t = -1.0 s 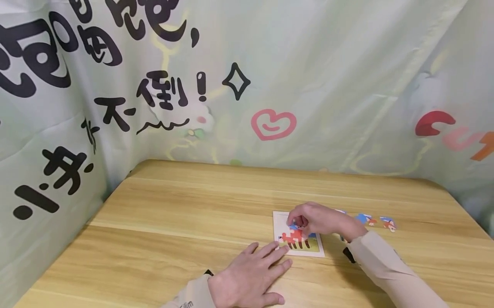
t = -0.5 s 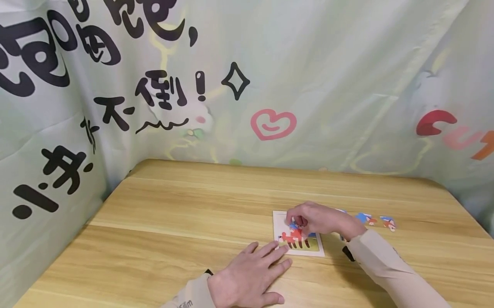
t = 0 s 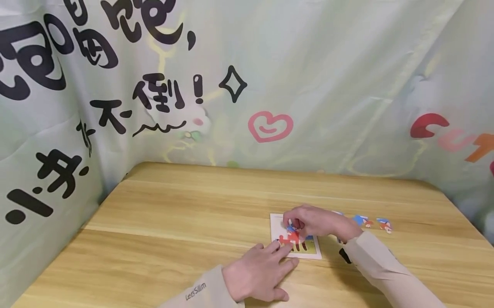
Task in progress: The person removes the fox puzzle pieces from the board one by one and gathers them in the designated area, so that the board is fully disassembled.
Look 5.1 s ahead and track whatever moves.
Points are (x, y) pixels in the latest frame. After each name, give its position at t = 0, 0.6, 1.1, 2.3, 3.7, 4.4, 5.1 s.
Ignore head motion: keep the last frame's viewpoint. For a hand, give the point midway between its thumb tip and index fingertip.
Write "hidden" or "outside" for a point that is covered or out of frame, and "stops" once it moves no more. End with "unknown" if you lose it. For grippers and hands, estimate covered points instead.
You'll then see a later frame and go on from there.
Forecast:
red and blue fox body puzzle piece: (293, 233) (297, 232) (301, 232) (350, 232) (370, 244) stops
right hand: (298, 235) (300, 231) (305, 235) (354, 226) (358, 227) (314, 228) (303, 234)

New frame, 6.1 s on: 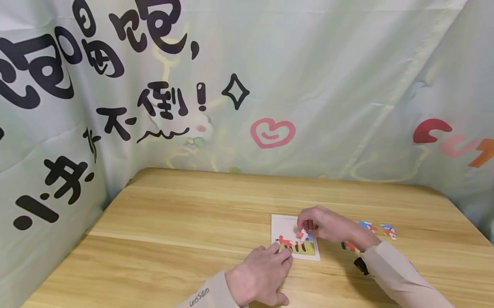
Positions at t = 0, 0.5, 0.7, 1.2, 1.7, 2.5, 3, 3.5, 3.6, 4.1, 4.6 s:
white, red and blue puzzle piece: (303, 235) (307, 230) (313, 231) (342, 235) (375, 245) (397, 253) stops
right hand: (309, 235) (313, 230) (319, 230) (345, 232) (375, 240) (399, 249) (378, 237) (325, 231) (316, 232) (293, 240) (293, 241)

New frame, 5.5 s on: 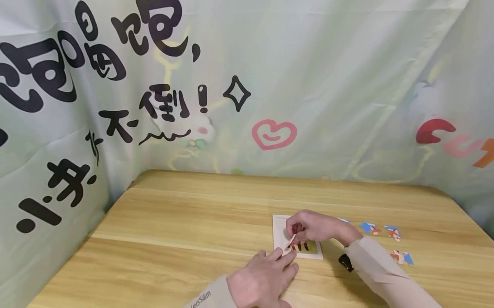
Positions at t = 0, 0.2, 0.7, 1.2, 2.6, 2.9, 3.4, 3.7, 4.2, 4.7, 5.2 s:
red and yellow corner puzzle piece: (290, 242) (289, 238) (304, 234) (324, 243) (356, 272) stops
right hand: (298, 242) (298, 240) (308, 233) (330, 239) (356, 255) (332, 239) (305, 247) (306, 248) (304, 248) (306, 246) (307, 244)

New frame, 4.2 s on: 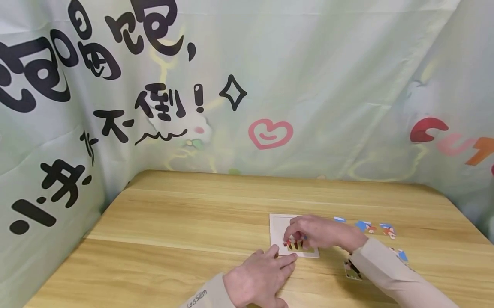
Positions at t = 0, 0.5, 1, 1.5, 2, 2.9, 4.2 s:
puzzle piece with black fox legs: (295, 245) (295, 243) (295, 241) (304, 238) (322, 240) (354, 254) (382, 280)
right hand: (301, 246) (302, 244) (303, 242) (307, 237) (324, 238) (359, 251) (372, 250)

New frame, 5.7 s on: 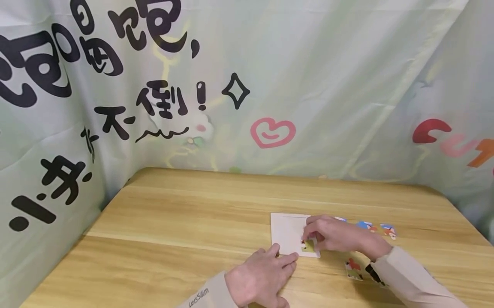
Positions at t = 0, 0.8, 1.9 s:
yellow-green corner puzzle piece: (309, 245) (310, 244) (339, 246)
right hand: (311, 246) (312, 240) (342, 240)

